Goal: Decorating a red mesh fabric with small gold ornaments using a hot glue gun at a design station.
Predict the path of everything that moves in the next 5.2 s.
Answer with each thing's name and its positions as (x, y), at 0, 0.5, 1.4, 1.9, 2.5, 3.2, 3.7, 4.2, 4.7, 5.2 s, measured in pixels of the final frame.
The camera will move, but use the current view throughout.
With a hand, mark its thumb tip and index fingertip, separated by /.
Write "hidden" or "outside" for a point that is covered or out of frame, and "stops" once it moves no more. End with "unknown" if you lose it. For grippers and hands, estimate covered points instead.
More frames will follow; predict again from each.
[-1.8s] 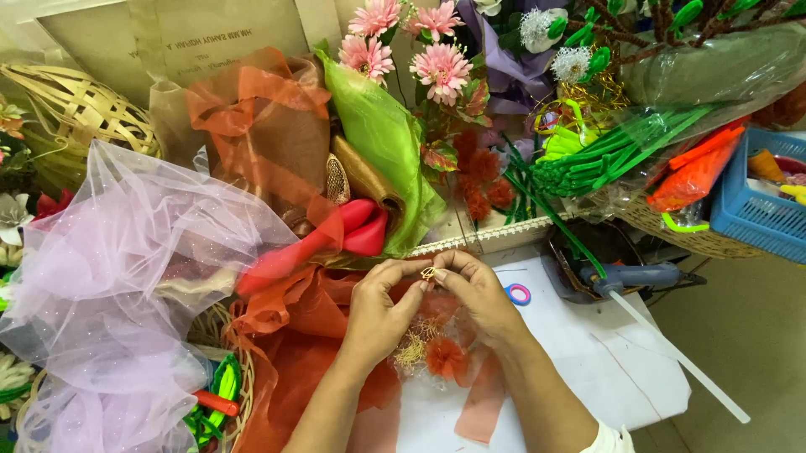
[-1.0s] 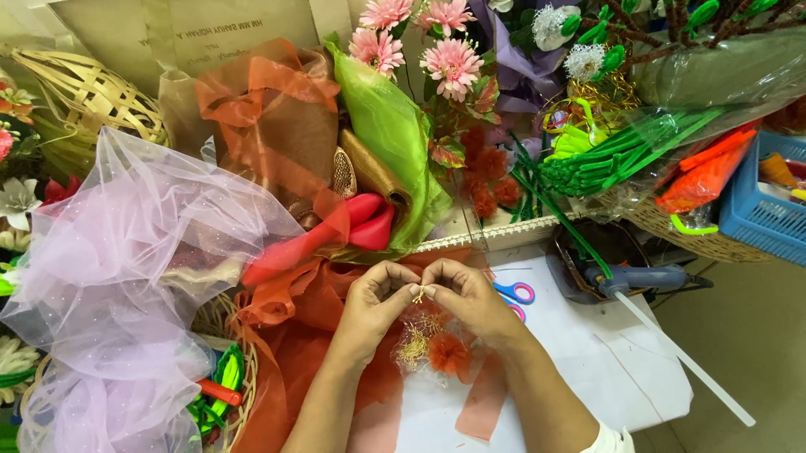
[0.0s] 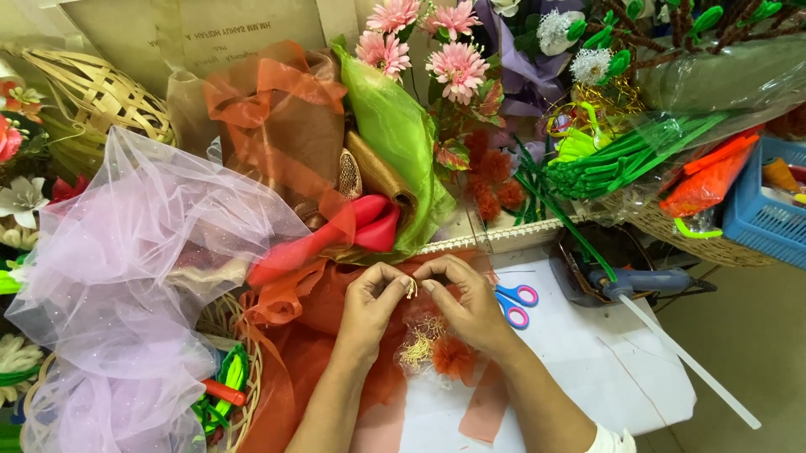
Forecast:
small bunch of gold stamens: (411, 287) (417, 283) (420, 285) (413, 279) (403, 274) (377, 264) (398, 310) (400, 300) (398, 287) (397, 279)
clear plastic bag of gold stamens: (418, 349) (418, 349) (418, 349) (418, 349) (418, 349) (418, 349) (389, 336) (386, 340) (387, 345) (388, 351)
small red mesh flower: (452, 357) (452, 357) (452, 357) (452, 357) (452, 357) (452, 357) (464, 333) (478, 306) (453, 326) hidden
left hand: (411, 279)/(414, 283) (413, 277)/(415, 283) (421, 289)/(421, 289) (410, 278)/(413, 277) (397, 273)/(395, 271) (374, 264)/(377, 255) (397, 305)/(394, 310) (398, 302)/(400, 302) (393, 286)/(396, 284) (396, 279)/(397, 277)
right hand: (426, 280)/(417, 275) (417, 291)/(423, 272) (429, 273)/(421, 272) (417, 279)/(411, 274) (433, 322)/(434, 324) (454, 389)/(434, 344) (415, 354)/(410, 336) (465, 319)/(462, 291) (465, 302)/(458, 272) (391, 290)/(393, 260)

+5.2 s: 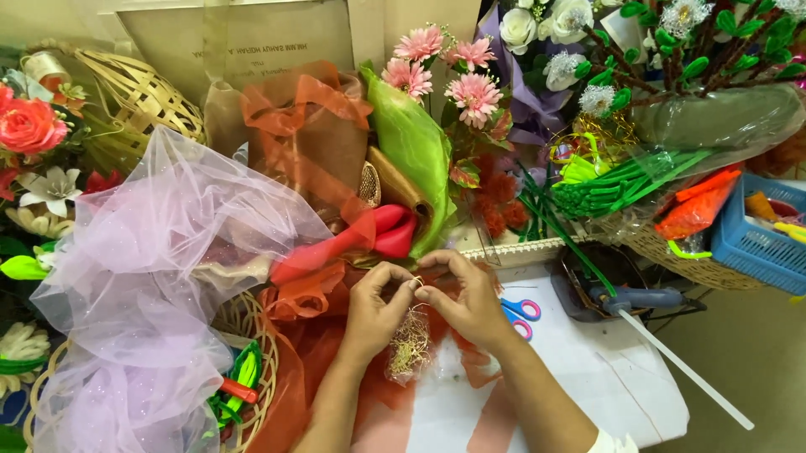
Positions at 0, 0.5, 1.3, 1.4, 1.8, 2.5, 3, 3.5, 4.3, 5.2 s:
small bunch of gold stamens: (417, 282) (422, 284) (425, 280) (421, 278) (421, 279) (424, 282) (426, 284) (426, 283) (424, 278) (434, 274)
clear plastic bag of gold stamens: (408, 349) (412, 347) (422, 351) (422, 351) (423, 350) (422, 353) (423, 354) (439, 373) stops
right hand: (412, 291)/(415, 263) (426, 281)/(421, 280) (432, 283)/(422, 274) (433, 284)/(421, 273) (428, 285)/(420, 278) (429, 283)/(422, 280) (430, 284)/(426, 283) (429, 282)/(429, 281) (431, 280)/(428, 279) (443, 272)/(440, 270)

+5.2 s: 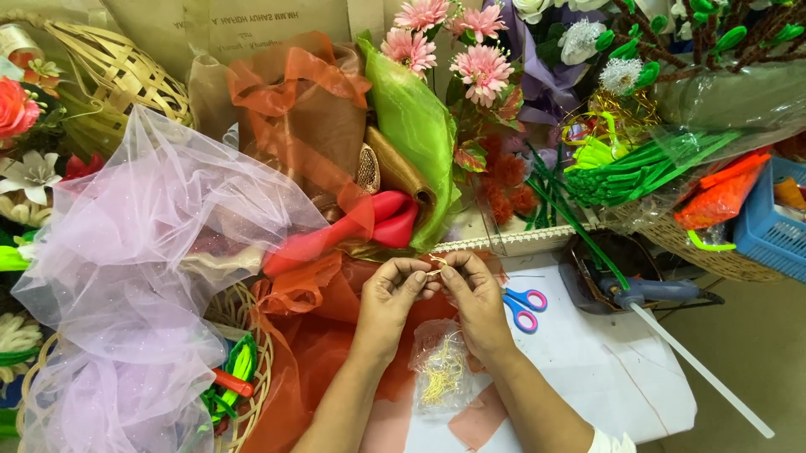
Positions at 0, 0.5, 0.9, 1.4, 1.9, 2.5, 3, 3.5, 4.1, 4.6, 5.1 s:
small bunch of gold stamens: (436, 267) (436, 268) (435, 270) (435, 269) (427, 276) (431, 272) (428, 275) (430, 281) (437, 279) (444, 284) (466, 308)
left hand: (423, 271)/(427, 264) (425, 271)/(430, 266) (424, 275)/(426, 266) (427, 279)/(428, 267) (417, 269)/(432, 257) (423, 274)/(427, 268) (424, 276)/(426, 271) (428, 282)/(430, 275) (445, 287)/(435, 265) (441, 286)/(445, 279) (465, 309)/(469, 302)
right hand: (446, 265)/(443, 263) (444, 268)/(440, 264) (440, 270)/(437, 266) (441, 271)/(439, 266) (432, 277)/(431, 280) (433, 271)/(429, 274) (432, 280)/(430, 260) (433, 281)/(431, 276) (443, 270)/(442, 272) (445, 285)/(444, 279) (472, 307)/(469, 307)

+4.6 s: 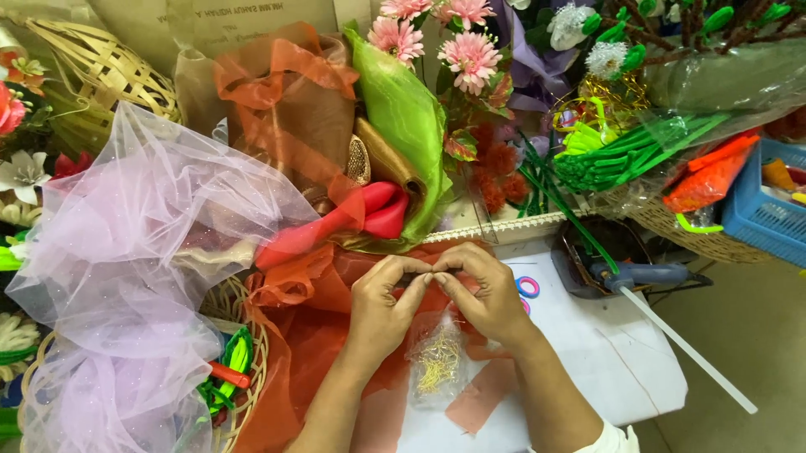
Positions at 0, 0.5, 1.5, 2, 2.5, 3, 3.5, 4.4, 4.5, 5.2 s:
small bunch of gold stamens: (433, 273) (456, 296) (498, 284) (478, 277) (481, 273) (484, 270) (521, 262) hidden hidden hidden
clear plastic bag of gold stamens: (437, 365) (437, 365) (437, 365) (437, 365) (437, 365) (437, 365) (437, 365) (437, 365) (451, 403) (435, 341)
small red mesh flower: hidden (465, 319) (465, 319) (465, 319) (471, 314) (469, 291) (506, 301) (429, 253) (425, 254) (417, 252)
short strip of red mesh: (480, 399) (480, 399) (480, 399) (480, 399) (480, 399) (480, 399) (480, 399) (480, 399) (496, 376) (508, 340)
left hand: (430, 275)/(433, 268) (454, 298)/(458, 291) (449, 308)/(442, 304) (417, 281)/(415, 278) (461, 315)/(460, 304) (470, 310)/(458, 272) (441, 286)/(450, 271) (418, 262)/(412, 258) (416, 262)/(408, 262) (412, 255)/(401, 242)
right hand: (434, 274)/(432, 269) (461, 295)/(458, 296) (497, 298)/(496, 300) (480, 283)/(479, 283) (482, 280)/(480, 275) (484, 276)/(485, 279) (529, 262)/(526, 264) (483, 352)/(484, 362) (465, 424)/(453, 439) (453, 361)/(428, 338)

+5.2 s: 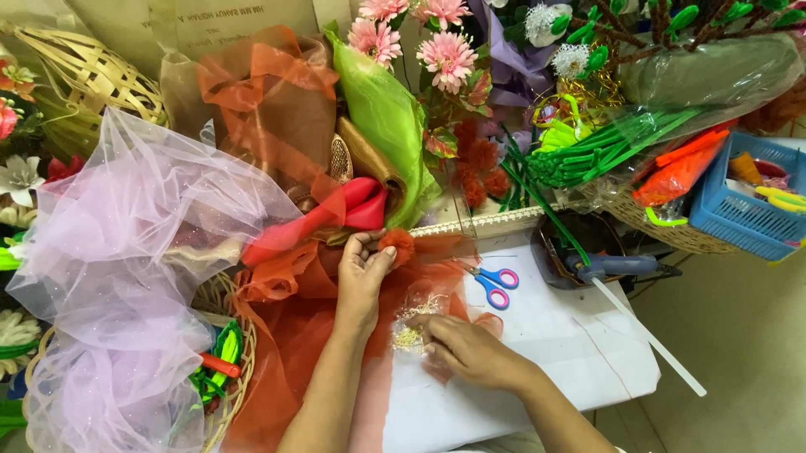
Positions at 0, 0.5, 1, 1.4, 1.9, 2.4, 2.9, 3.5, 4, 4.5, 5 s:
small bunch of gold stamens: hidden hidden (433, 260) (418, 269) (411, 267) (415, 255) (415, 261) (413, 264) (412, 271) (410, 267) (403, 262)
clear plastic bag of gold stamens: (414, 330) (435, 311) stops
small red mesh flower: (397, 245) (395, 250) (389, 260) (402, 267) (402, 265) (410, 272) hidden hidden (418, 410) stops
short strip of red mesh: (484, 328) (499, 293) stops
left hand: (392, 248)/(382, 236) (385, 252)/(391, 229) (385, 260)/(398, 236) (403, 262)/(411, 241) (393, 258)/(404, 243) (397, 261)/(410, 244) (409, 263)/(414, 268) (407, 263)/(408, 273) (408, 266)/(410, 276) (403, 264)/(408, 275) (393, 260)/(394, 273)
right hand: (430, 348)/(408, 327) (450, 293)/(451, 296) (437, 256)/(434, 259) (425, 267)/(423, 271) (420, 266)/(417, 269) (425, 256)/(424, 254) (428, 260)/(424, 259) (418, 263)/(418, 266) (417, 266)/(414, 277) (412, 269)/(412, 270) (431, 411)/(396, 401)

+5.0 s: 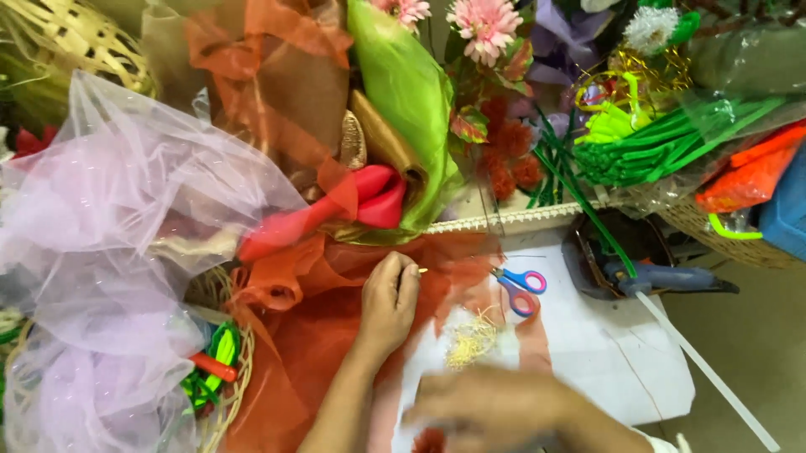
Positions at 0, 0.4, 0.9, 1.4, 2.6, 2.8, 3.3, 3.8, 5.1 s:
small bunch of gold stamens: (422, 271) (420, 274) (433, 258) (417, 230) (419, 226) stops
small red mesh flower: (429, 442) (472, 343) hidden hidden hidden hidden hidden hidden hidden
left hand: (410, 267)/(411, 282) (410, 269)/(411, 287) (423, 254)/(428, 265) (413, 220)/(414, 244) (411, 218)/(410, 239) (419, 224)/(418, 244) (429, 231)/(432, 221) (428, 226)/(428, 224) (418, 223)/(420, 225)
right hand: (446, 447)/(407, 432) (446, 376)/(442, 340) (441, 263)/(430, 246) (425, 226)/(428, 230) (427, 237)/(422, 218) (428, 229)/(425, 227) (444, 219)/(437, 229) (442, 223)/(434, 233) (436, 227)/(430, 225)

